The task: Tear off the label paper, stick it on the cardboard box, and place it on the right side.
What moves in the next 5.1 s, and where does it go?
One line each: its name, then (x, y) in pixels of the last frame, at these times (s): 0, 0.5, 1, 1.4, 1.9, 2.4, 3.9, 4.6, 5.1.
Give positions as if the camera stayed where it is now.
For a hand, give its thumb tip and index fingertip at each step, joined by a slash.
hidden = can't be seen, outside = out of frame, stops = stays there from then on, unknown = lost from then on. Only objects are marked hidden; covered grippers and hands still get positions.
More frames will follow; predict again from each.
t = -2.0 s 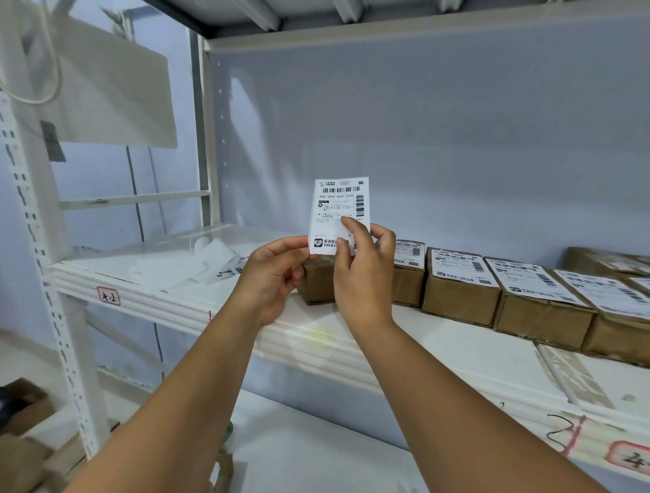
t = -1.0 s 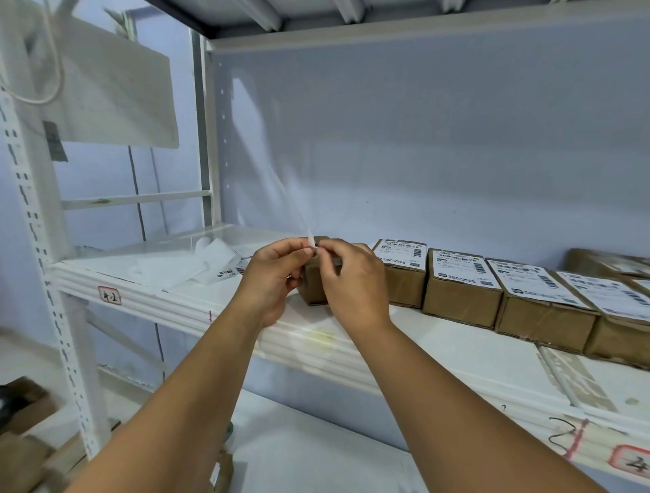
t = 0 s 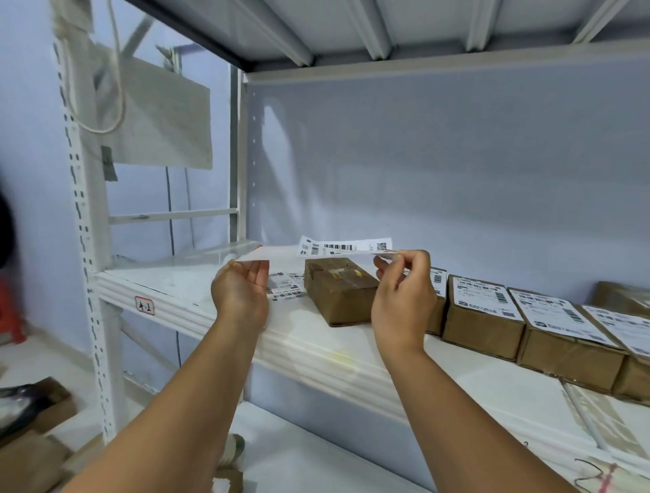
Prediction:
white shipping label: (345, 246) (338, 235) (340, 240) (343, 238) (338, 229) (336, 246) (342, 252) (343, 257) (344, 259)
translucent label backing sheet: (239, 259) (244, 259) (251, 268) (233, 280) stops
left hand: (243, 267)/(244, 255) (239, 266)/(229, 258) (240, 273)/(237, 260) (272, 261)/(280, 255) (328, 256)/(311, 234) (319, 255)/(300, 237) (331, 261)/(314, 231) (332, 267)/(320, 237) (331, 269)/(325, 236)
right hand: (401, 256)/(391, 259) (359, 261)/(356, 259) (350, 265)/(353, 256) (349, 267)/(354, 251) (356, 267)/(354, 256) (379, 273)/(365, 252) (373, 277)/(360, 272) stops

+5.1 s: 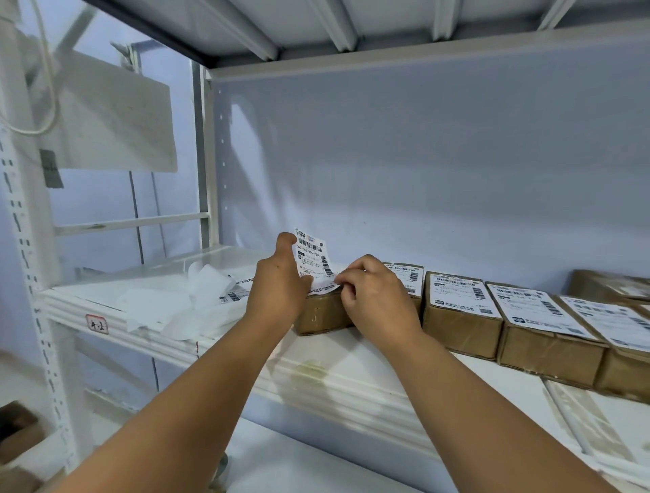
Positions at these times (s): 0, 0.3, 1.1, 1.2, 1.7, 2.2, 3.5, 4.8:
white shipping label: (315, 262) (316, 263) (326, 277) (325, 284) (315, 277) (331, 277) (358, 264) (351, 266)
small brown cardboard box: (323, 310) (323, 310) (323, 310) (323, 310) (316, 296) (331, 297) (353, 286) (348, 279)
brown box with torn label residue: (605, 287) (605, 287) (605, 287) (605, 287) (605, 287) (605, 287) (605, 287) (637, 290)
left hand: (302, 274)/(294, 239) (303, 271)/(296, 236) (325, 280)/(344, 287) (326, 279)/(341, 286) (285, 260)/(285, 249) (324, 273)/(302, 254) (337, 293)/(347, 280) (585, 305)/(585, 309)
right hand: (346, 281)/(335, 276) (344, 288)/(334, 281) (347, 294)/(336, 288) (347, 295)/(337, 288) (344, 287)/(337, 279) (364, 273)/(356, 270) (364, 297)/(356, 291) (606, 293)/(634, 296)

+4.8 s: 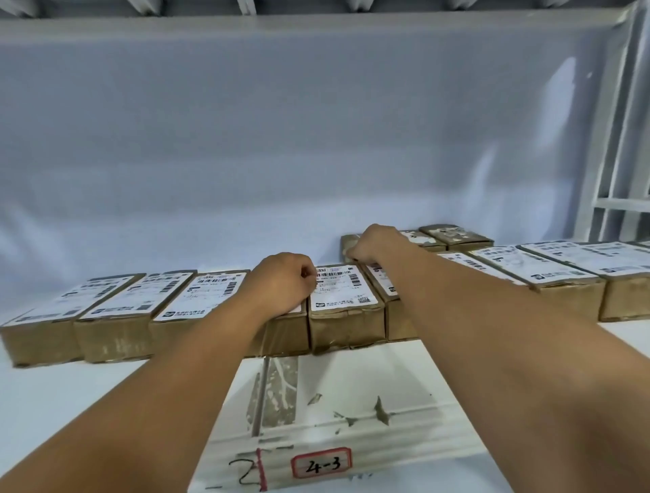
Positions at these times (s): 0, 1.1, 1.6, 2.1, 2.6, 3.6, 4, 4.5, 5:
brown box with torn label residue: (357, 248) (338, 239) (239, 210) outside outside outside outside outside outside
left hand: (312, 274)/(317, 276) (311, 275)/(316, 276) (213, 201)/(232, 211) outside/(6, 293) outside outside outside outside outside
right hand: (344, 255)/(366, 251) (321, 216)/(342, 224) (246, 201)/(273, 188) outside/(4, 289) outside outside/(11, 334) outside/(3, 346) outside/(1, 344) outside/(13, 332)

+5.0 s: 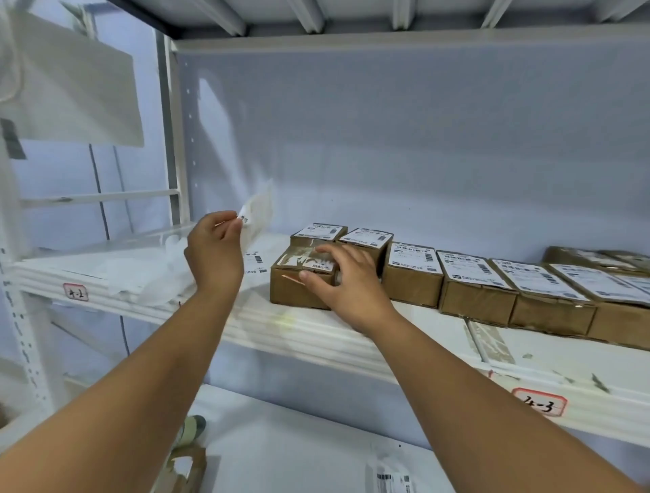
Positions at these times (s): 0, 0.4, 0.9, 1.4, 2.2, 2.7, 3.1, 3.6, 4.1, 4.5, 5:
white shipping label: (254, 215) (351, 222) (387, 204) (416, 190) (406, 193) (406, 195) (405, 196) (365, 175) (351, 195) (365, 181) (411, 210)
translucent label backing sheet: hidden hidden hidden hidden hidden hidden hidden hidden hidden (344, 202) (268, 199)
left hand: (237, 219)/(238, 214) (336, 215)/(338, 207) (347, 210)/(360, 207) (370, 218)/(382, 213) (367, 227)/(373, 218) (365, 225)/(374, 221) (370, 225)/(379, 221) (365, 214)/(373, 216) (356, 210)/(364, 213) (313, 223)/(327, 212) (241, 227)/(249, 214)
right hand: (302, 270)/(314, 246) (369, 199)/(364, 200) (402, 225)/(395, 214) (428, 210)/(423, 204) (423, 210)/(417, 203) (425, 211)/(420, 202) (418, 212)/(427, 197) (366, 197)/(360, 200) (385, 195)/(372, 202) (416, 201)/(401, 205) (455, 212)/(442, 210)

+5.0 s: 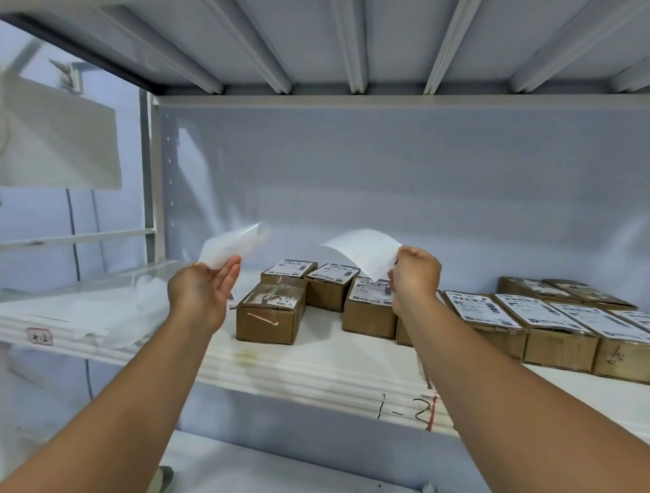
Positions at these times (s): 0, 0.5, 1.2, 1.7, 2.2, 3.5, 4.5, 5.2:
white shipping label: (366, 250) (302, 220) (261, 251) (275, 251) (275, 244) (279, 278) stops
translucent label backing sheet: (234, 244) (194, 263) (165, 276) (172, 268) (165, 278) stops
left hand: (210, 269)/(217, 257) (203, 286)/(195, 263) (164, 294)/(159, 276) (189, 264)/(189, 256) (271, 246)/(254, 237) (275, 274)/(264, 256) (281, 280)/(272, 258) (282, 287)/(267, 260)
right hand: (404, 252)/(392, 250) (339, 234)/(331, 234) (286, 262)/(282, 259) (298, 263)/(297, 264) (283, 272)/(293, 256) (291, 280)/(291, 279) (284, 285)/(285, 282) (282, 289)/(279, 292)

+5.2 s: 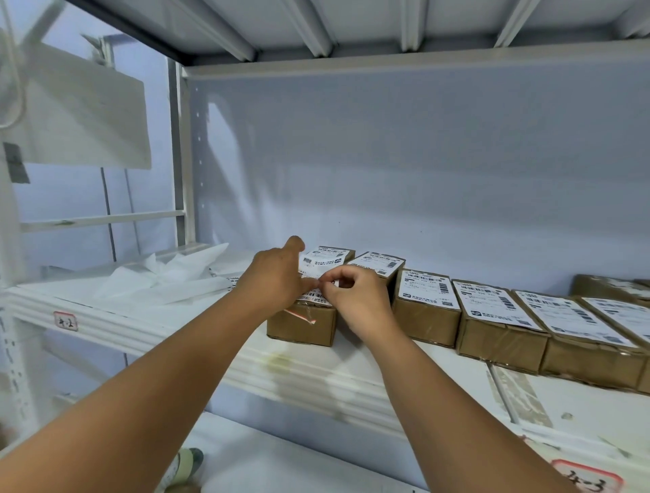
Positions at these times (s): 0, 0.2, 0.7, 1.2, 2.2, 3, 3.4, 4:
small brown cardboard box: (427, 306) (427, 306) (427, 306) (427, 306) (427, 306) (427, 306) (421, 313) (412, 290)
brown box with torn label residue: (303, 313) (303, 313) (303, 313) (301, 319) (293, 313) (300, 288) (288, 297) (288, 297)
white shipping label: (318, 274) (314, 279) (317, 289) (316, 293) (313, 290) (311, 277) (293, 280) (293, 280)
left hand: (319, 279)/(301, 247) (299, 272)/(295, 257) (310, 278)/(326, 277) (301, 286)/(324, 282) (330, 277)/(328, 277) (315, 303)/(305, 295) (355, 306)/(364, 293) (380, 305)/(383, 298)
right hand: (319, 282)/(317, 285) (319, 279)/(319, 284) (319, 280)/(319, 275) (344, 278)/(333, 272) (332, 274)/(326, 292) (342, 276)/(336, 277) (405, 305)/(395, 259) (437, 291)/(424, 279)

